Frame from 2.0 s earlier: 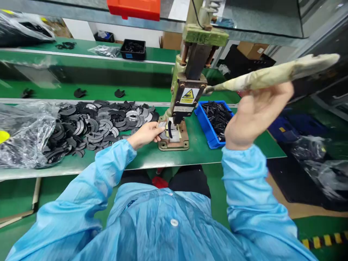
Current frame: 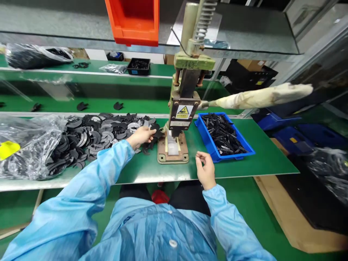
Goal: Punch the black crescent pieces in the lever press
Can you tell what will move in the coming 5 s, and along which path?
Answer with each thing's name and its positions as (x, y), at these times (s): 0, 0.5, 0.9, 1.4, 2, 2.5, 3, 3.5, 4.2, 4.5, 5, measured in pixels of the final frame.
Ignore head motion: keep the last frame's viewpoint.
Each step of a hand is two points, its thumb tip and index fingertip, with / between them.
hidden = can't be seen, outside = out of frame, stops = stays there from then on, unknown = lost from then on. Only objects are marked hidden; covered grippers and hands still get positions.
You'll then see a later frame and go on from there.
cloth-wrapped press lever: (258, 98) (258, 98) (258, 98) (258, 98) (258, 98) (258, 98) (258, 98) (258, 98) (233, 128) (210, 137) (208, 134)
black crescent assembly: (156, 133) (146, 117) stops
small black plastic strip: hidden hidden hidden hidden (227, 150) (175, 177) (172, 179) (163, 151) (171, 140) (171, 141) hidden
left hand: (159, 130)/(152, 133) (147, 108)/(145, 108) (140, 145)/(138, 154) (151, 169)/(147, 174) (151, 168)/(148, 174) (170, 183)/(173, 173) (169, 184)/(171, 174) (160, 153)/(161, 151) (167, 142)/(171, 141) (167, 142)/(170, 141) (132, 150)/(133, 147)
right hand: (197, 159)/(197, 153) (198, 159)/(195, 157) (202, 162)/(196, 160) (225, 147)/(226, 143) (230, 148)/(227, 149) (182, 181)/(180, 178) (177, 182)/(176, 180) (203, 155)/(199, 144) (238, 132)/(235, 133) (207, 162)/(210, 167) (207, 161)/(209, 164)

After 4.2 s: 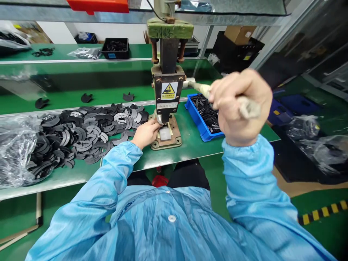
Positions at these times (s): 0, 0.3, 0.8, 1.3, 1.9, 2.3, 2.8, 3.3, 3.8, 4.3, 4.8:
cloth-wrapped press lever: (220, 95) (199, 112) stops
black crescent piece: hidden hidden (124, 137) (136, 147) (150, 164) (153, 124) (159, 128) (162, 128) stops
black crescent piece: hidden hidden hidden hidden hidden hidden hidden hidden (134, 130) (138, 127) (150, 124)
left hand: (159, 128)/(163, 126) (158, 128)/(162, 127) (123, 141)/(125, 138) (144, 152)/(144, 144) (148, 166)/(154, 161) (157, 124)/(154, 127) (163, 123)/(160, 124) (163, 124)/(162, 124) (135, 135)/(134, 130) (137, 131)/(137, 129) (154, 127)/(151, 127)
right hand: (225, 97)/(223, 101) (198, 138)/(202, 143) (198, 137)/(200, 140) stops

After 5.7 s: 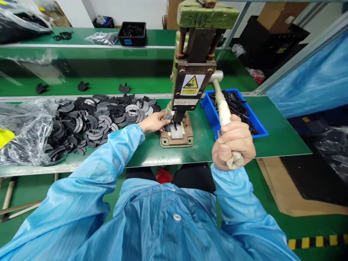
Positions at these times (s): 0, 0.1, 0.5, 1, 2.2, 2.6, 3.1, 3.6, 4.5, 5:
cloth-wrapped press lever: (224, 112) (224, 112) (225, 112) (326, 43) stops
small black plastic strip: hidden hidden hidden (149, 139) (157, 204) (163, 130) (161, 82) (160, 83) (153, 88) (153, 88)
black crescent piece: (175, 125) (175, 125) (175, 125) (167, 133) (163, 166) (165, 129) (162, 85) (161, 86) (153, 89) (153, 89)
black crescent piece: (168, 119) (168, 119) (164, 121) (137, 140) (150, 194) (156, 129) (159, 83) (158, 84) (152, 88) (152, 88)
small black plastic strip: hidden hidden hidden hidden hidden hidden hidden hidden (258, 123) (178, 151)
left hand: (172, 122)/(166, 122) (172, 122)/(166, 122) (171, 121)/(166, 123) (164, 127)/(157, 131) (170, 149)/(159, 152) (164, 124)/(157, 129) (159, 81)/(156, 83) unknown
right hand: (221, 145)/(222, 148) (222, 145)/(222, 148) (224, 144)/(225, 147) (203, 123)/(215, 104) (172, 157)/(170, 155) (192, 143)/(190, 136) (202, 138)/(199, 135) (203, 143)/(197, 140) (252, 121)/(255, 120) (184, 155)/(181, 144)

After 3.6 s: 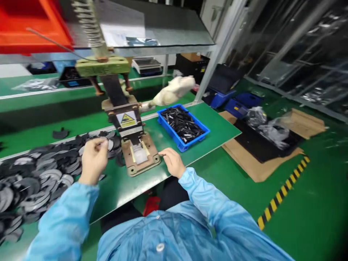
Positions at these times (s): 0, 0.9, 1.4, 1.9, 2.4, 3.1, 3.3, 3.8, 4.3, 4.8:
cloth-wrapped press lever: (170, 94) (170, 94) (170, 94) (170, 94) (170, 94) (156, 115) (156, 130) (156, 133) (156, 132) (159, 134)
small black plastic strip: (106, 119) (79, 136) stops
black crescent piece: (109, 120) (80, 137) stops
black crescent piece: (103, 120) (78, 136) stops
small black plastic strip: hidden (199, 125) (141, 175) (139, 182) (137, 181) (137, 146) (137, 147) hidden hidden hidden
black crescent piece: hidden hidden hidden hidden hidden hidden hidden (106, 160) (119, 159) (131, 151)
right hand: (165, 156)/(160, 155) (195, 125)/(197, 124) (148, 176)/(140, 167) (146, 182)/(135, 176) (144, 185)/(135, 184) (160, 106)/(167, 106) (163, 143)/(170, 145) (163, 160)/(168, 161) stops

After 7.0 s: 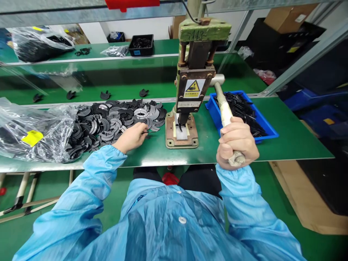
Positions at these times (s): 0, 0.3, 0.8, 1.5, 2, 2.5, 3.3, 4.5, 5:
cloth-wrapped press lever: (226, 113) (226, 114) (225, 113) (226, 113) (227, 113) (311, 46) stops
small black plastic strip: hidden hidden hidden hidden hidden (172, 129) (184, 150) (179, 137) (168, 111)
black crescent piece: (180, 126) (180, 126) (180, 126) (180, 126) (180, 126) (172, 133) (181, 151) (181, 135) (169, 111)
black crescent piece: (147, 131) (161, 129) (172, 120) (174, 121) (173, 123) (163, 130) (172, 147) (170, 137) (164, 112)
left hand: (146, 134)/(148, 131) (162, 132)/(160, 132) (175, 123)/(171, 124) (177, 124)/(171, 124) (178, 123)/(171, 125) (171, 129)/(162, 133) (180, 147)/(169, 149) (173, 135)/(167, 138) unknown
right hand: (221, 145)/(223, 147) (221, 145)/(224, 148) (221, 145)/(224, 148) (226, 146)/(225, 149) (228, 144)/(228, 146) (211, 118)/(223, 102) (176, 152)/(179, 148) (191, 148)/(190, 139) (208, 142)/(207, 140)

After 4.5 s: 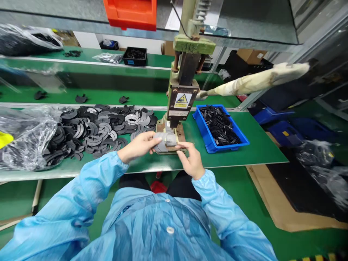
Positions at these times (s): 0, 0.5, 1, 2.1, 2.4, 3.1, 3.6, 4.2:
small black plastic strip: (169, 141) (160, 118) (153, 101) stops
black crescent piece: (171, 140) (160, 118) (152, 102) stops
black crescent piece: (161, 141) (156, 118) (152, 101) stops
small black plastic strip: hidden hidden hidden (236, 138) (240, 132) (177, 161) (176, 164) (166, 130)
right hand: (179, 152)/(179, 144) (194, 148)/(194, 145) (194, 150)/(190, 148) (232, 135)/(237, 133) (235, 129)/(238, 130) (180, 163)/(178, 158) (178, 164)/(174, 159) (325, 86)/(292, 66)

